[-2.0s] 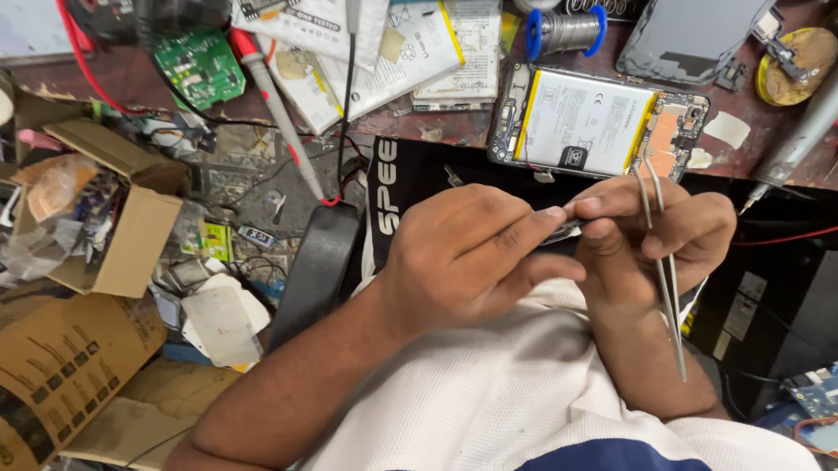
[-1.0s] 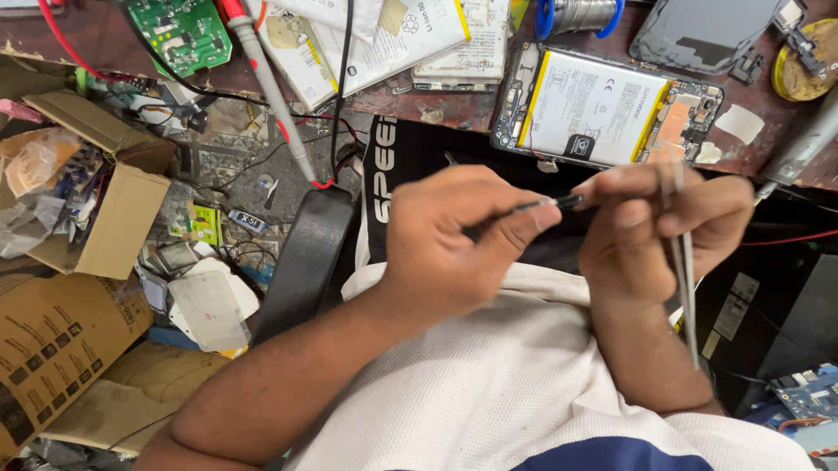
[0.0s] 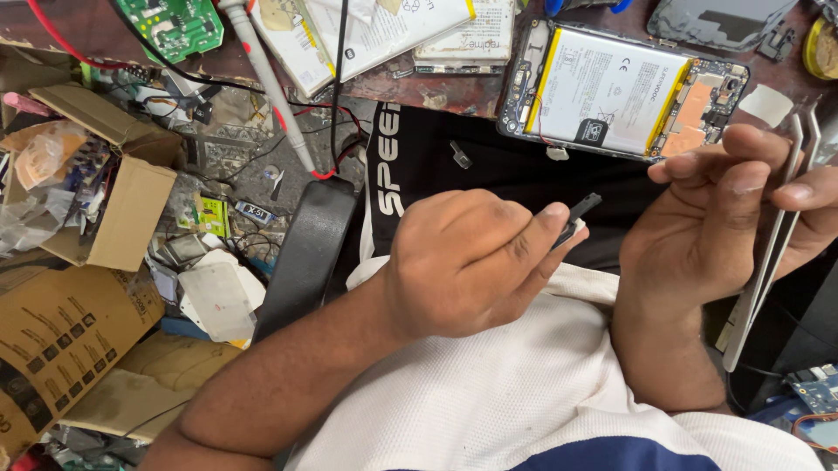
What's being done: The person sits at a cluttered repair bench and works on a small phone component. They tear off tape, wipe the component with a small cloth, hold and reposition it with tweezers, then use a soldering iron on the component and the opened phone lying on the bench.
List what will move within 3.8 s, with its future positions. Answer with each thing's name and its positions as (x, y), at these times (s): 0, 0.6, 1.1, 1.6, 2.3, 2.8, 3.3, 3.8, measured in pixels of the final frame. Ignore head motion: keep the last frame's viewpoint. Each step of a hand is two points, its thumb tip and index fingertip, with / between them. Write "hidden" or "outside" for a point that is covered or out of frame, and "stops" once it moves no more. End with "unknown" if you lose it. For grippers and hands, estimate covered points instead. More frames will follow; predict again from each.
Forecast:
small black phone component with tape: (575, 218) (578, 221) (533, 169) (481, 89) (605, 100) (608, 92) stops
left hand: (575, 234)/(561, 209) (570, 238)/(556, 214) (529, 179)/(515, 167) (491, 113)/(485, 102) (549, 169)/(536, 152) (541, 170)/(551, 165) (549, 173)/(547, 155) (545, 180)/(542, 160)
right hand: (756, 172)/(772, 186) (807, 182)/(816, 171) outside outside (614, 116)/(645, 85) (566, 177)/(581, 145) (573, 172)/(584, 156) (571, 173)/(578, 159)

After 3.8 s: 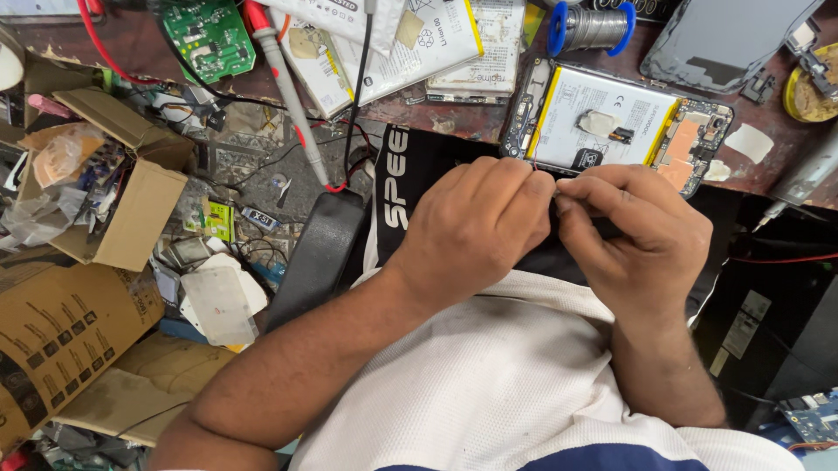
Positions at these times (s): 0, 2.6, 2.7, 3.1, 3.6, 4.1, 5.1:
small piece of white tape: hidden (583, 149) (583, 148) (579, 157) (552, 140) hidden hidden
soldering iron with dark handle: hidden hidden hidden outside (764, 114) (740, 161) (666, 223)
left hand: (544, 203)/(541, 184) (552, 159)/(540, 154) (553, 160)/(541, 156) (548, 164)/(541, 156) (538, 153)/(528, 157) (533, 175)/(518, 179) (533, 175)/(534, 167)

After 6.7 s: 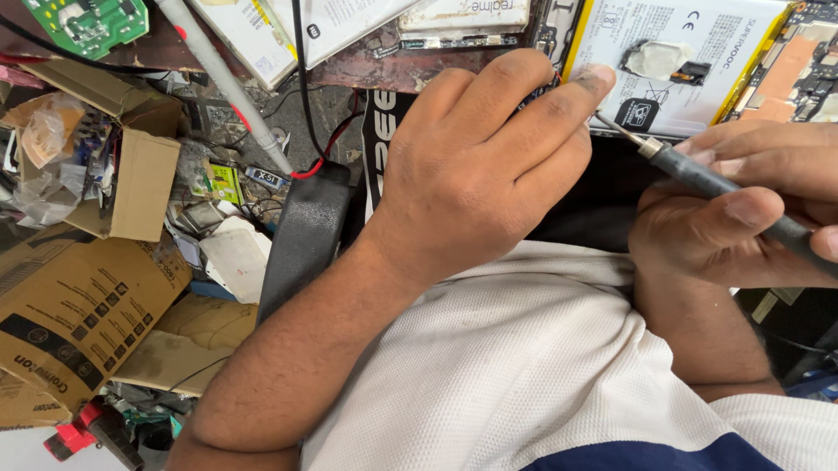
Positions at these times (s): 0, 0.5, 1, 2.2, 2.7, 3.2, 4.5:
soldering iron with dark handle: (714, 184) (724, 169) (721, 166) outside outside (755, 45) (817, 46)
left hand: (548, 144)/(551, 134) (548, 150)/(548, 145) (552, 149)/(547, 148) (595, 133)/(583, 120) (593, 130)/(588, 115) (590, 130)/(586, 111) (580, 135)/(579, 120)
right hand: (743, 215)/(805, 210) (780, 188)/(739, 169) (775, 188)/(732, 170) (788, 126)/(800, 116) (754, 67)/(833, 103) (639, 82)/(741, 95) (658, 75)/(783, 81)

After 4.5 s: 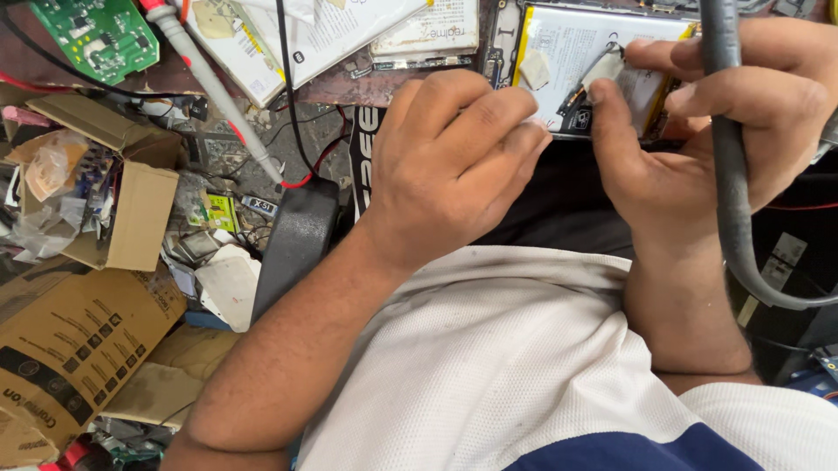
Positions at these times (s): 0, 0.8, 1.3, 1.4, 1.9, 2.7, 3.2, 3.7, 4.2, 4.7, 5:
soldering iron with dark handle: (721, 59) (733, 93) (757, 112) (769, 109) (738, 121) (680, 190) (662, 180) stops
right hand: (602, 89)/(696, 87) (693, 135)/(732, 134) (730, 166)/(754, 151) (739, 166)/(759, 150) (722, 192)/(761, 152) (697, 238)/(748, 190) (685, 210)/(702, 186) (688, 199)/(689, 183) (709, 207)/(689, 184) (702, 202)/(686, 186) (707, 206)/(687, 186)

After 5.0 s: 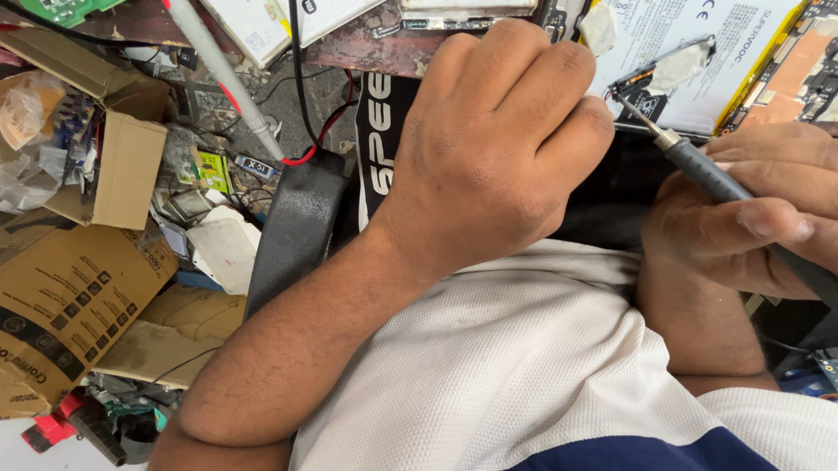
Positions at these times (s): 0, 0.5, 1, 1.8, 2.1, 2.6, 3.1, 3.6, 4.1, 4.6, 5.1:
small black phone component with tape: (670, 67) (670, 67) (670, 67) (664, 74) (657, 76) (654, 79) (663, 88) (662, 87) (663, 86) (659, 86) (666, 67)
soldering iron with dark handle: (723, 184) (741, 188) (756, 150) (790, 62) (768, 61) (756, 63) (830, 70) (801, 108) (775, 123) (781, 125) (773, 125)
left hand: (579, 113)/(582, 118) (577, 121)/(585, 115) (578, 128)/(584, 103) (577, 134)/(587, 95) (587, 127)/(594, 93) (567, 122)/(583, 91) (554, 124)/(579, 91) (556, 134)/(581, 95) (563, 130)/(583, 92) (565, 124)/(584, 91) (563, 120)/(584, 88)
right hand: (776, 218)/(747, 189) (811, 239)/(758, 191) outside/(811, 137) (742, 154)/(769, 102) (721, 156)/(746, 111) (713, 164)/(735, 120) (828, 177)/(781, 120) outside/(794, 93) outside/(773, 100) outside/(779, 110) outside/(769, 110)

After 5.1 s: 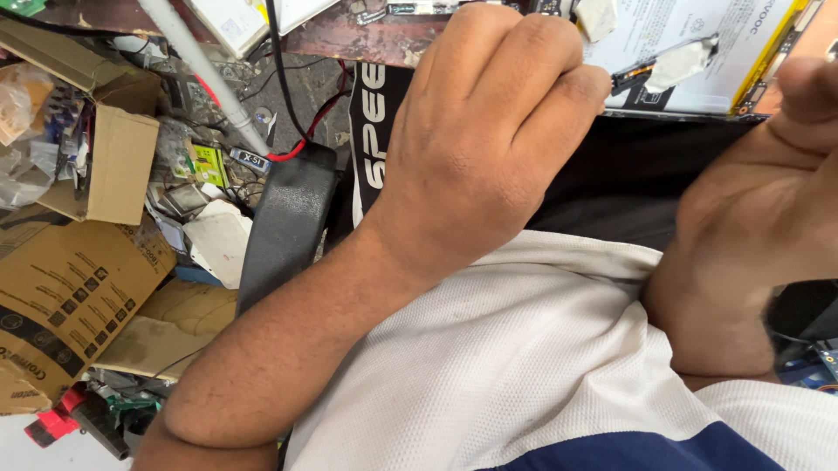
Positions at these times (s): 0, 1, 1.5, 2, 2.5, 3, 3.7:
soldering iron with dark handle: (781, 113) (762, 114) (756, 107) (763, 101) (760, 101) (756, 100) (763, 98)
right hand: outside/(776, 97) (785, 143)/(742, 116) (796, 137)/(746, 111) (800, 135)/(738, 105) (807, 141)/(735, 103) (817, 143)/(736, 98) (837, 146)/(737, 95)

